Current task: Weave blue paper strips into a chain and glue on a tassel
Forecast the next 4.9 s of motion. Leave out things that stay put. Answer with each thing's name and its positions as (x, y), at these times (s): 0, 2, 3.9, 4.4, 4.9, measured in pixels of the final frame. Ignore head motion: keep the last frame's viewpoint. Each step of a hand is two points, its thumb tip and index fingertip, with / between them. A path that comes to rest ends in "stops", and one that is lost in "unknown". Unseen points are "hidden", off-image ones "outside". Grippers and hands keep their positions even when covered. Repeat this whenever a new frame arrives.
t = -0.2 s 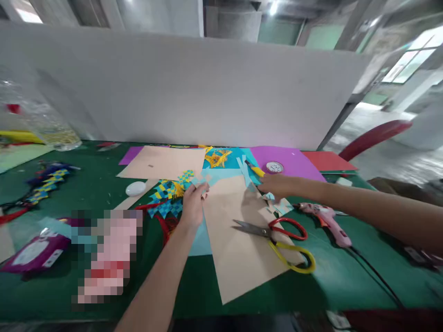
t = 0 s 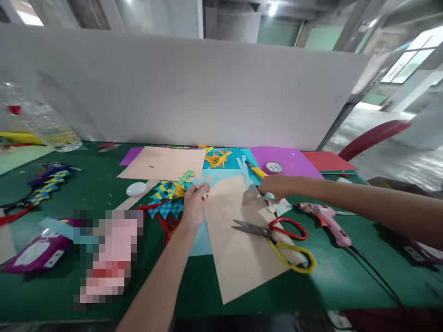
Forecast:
blue and peach woven paper piece: (276, 207) (235, 197) (235, 197) (235, 197) (227, 190)
blue and peach woven paper piece: (203, 183) (214, 184) hidden (237, 184) (228, 178)
left hand: (209, 185)/(205, 190) (214, 185)/(212, 182) (241, 204)/(238, 187) (230, 188)/(234, 183) (223, 185)/(229, 179)

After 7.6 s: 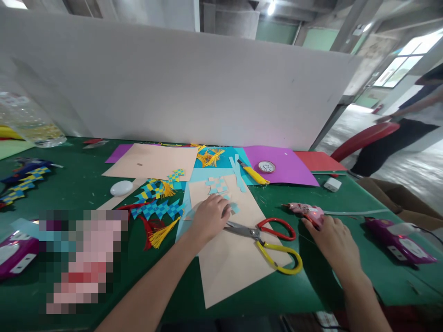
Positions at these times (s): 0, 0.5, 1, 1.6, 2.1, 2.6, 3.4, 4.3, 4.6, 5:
pink hot glue gun: (311, 213) (273, 202) (261, 202) (262, 202) (261, 199) (263, 195) (262, 192) (270, 190) (293, 193) (302, 207)
right hand: (307, 222)/(318, 222) (275, 211)/(282, 210) (264, 210)/(271, 208) (264, 210)/(271, 208) (265, 209)/(271, 206) (267, 204)/(272, 201) (268, 203)/(270, 196) (270, 199)/(279, 192) (289, 202)/(301, 199) (296, 214)/(309, 215)

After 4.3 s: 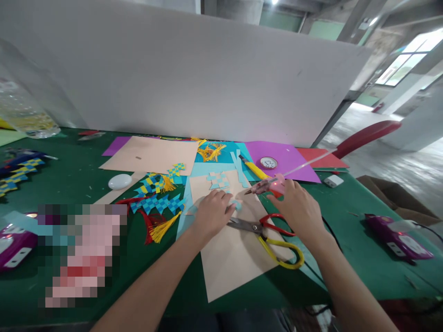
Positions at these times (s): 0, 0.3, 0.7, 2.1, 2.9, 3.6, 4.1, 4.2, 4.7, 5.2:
pink hot glue gun: (273, 185) (297, 188) (306, 202) stops
blue and peach woven paper piece: (237, 205) (236, 205) (236, 206) (236, 207) (237, 206) (235, 208) hidden hidden hidden (224, 204)
left hand: (233, 203)/(233, 200) (234, 204)/(232, 205) (236, 206)/(237, 206) (244, 215)/(245, 206) (247, 217)/(247, 203) (248, 218)/(246, 206) (252, 224)/(250, 205) (252, 222)/(251, 201) (252, 220)/(251, 195) (250, 220)/(250, 196)
right hand: (272, 195)/(282, 188) (291, 197)/(304, 195) (298, 210)/(310, 211) stops

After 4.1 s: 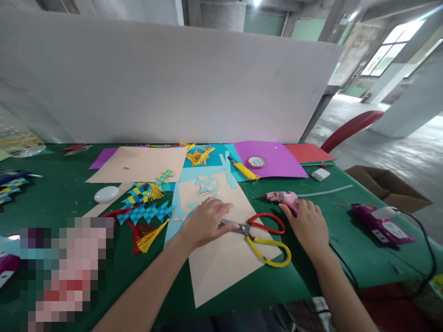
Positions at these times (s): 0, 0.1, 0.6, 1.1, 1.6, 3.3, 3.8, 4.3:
left hand: (236, 227)/(235, 208) (236, 224)/(235, 203) (236, 222)/(235, 197) (234, 222)/(234, 198) (234, 224)/(235, 203) unknown

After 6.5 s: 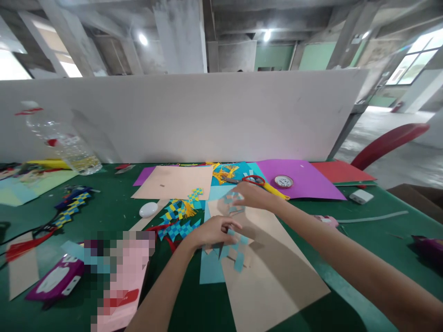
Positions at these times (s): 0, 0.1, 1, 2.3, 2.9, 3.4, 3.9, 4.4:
left hand: (238, 243)/(243, 231) (233, 239)/(239, 228) (249, 227)/(250, 228) (259, 242)/(256, 223) (259, 240)/(254, 223) (259, 240)/(253, 225) (259, 233)/(252, 229) (258, 230)/(256, 232)
right hand: (235, 202)/(233, 191) (235, 212)/(231, 199) (243, 199)/(247, 202) (267, 244)/(258, 234) (266, 235)/(261, 233) (266, 233)/(266, 237) (269, 230)/(269, 236) (292, 221)/(284, 214)

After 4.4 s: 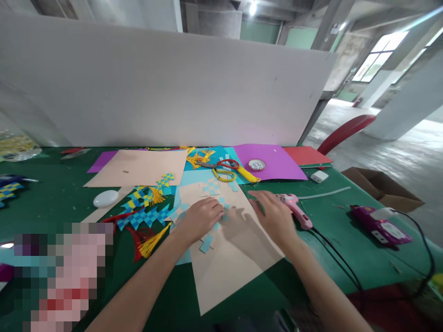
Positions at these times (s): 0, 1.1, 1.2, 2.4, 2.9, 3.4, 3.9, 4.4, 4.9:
pink hot glue gun: (293, 205) (260, 205) (257, 205) (253, 206) (254, 204) stops
right hand: (255, 202)/(249, 195) (262, 217)/(270, 212) (259, 218)/(266, 213) (256, 220)/(263, 214) (258, 218)/(265, 214) (262, 216)/(271, 211) stops

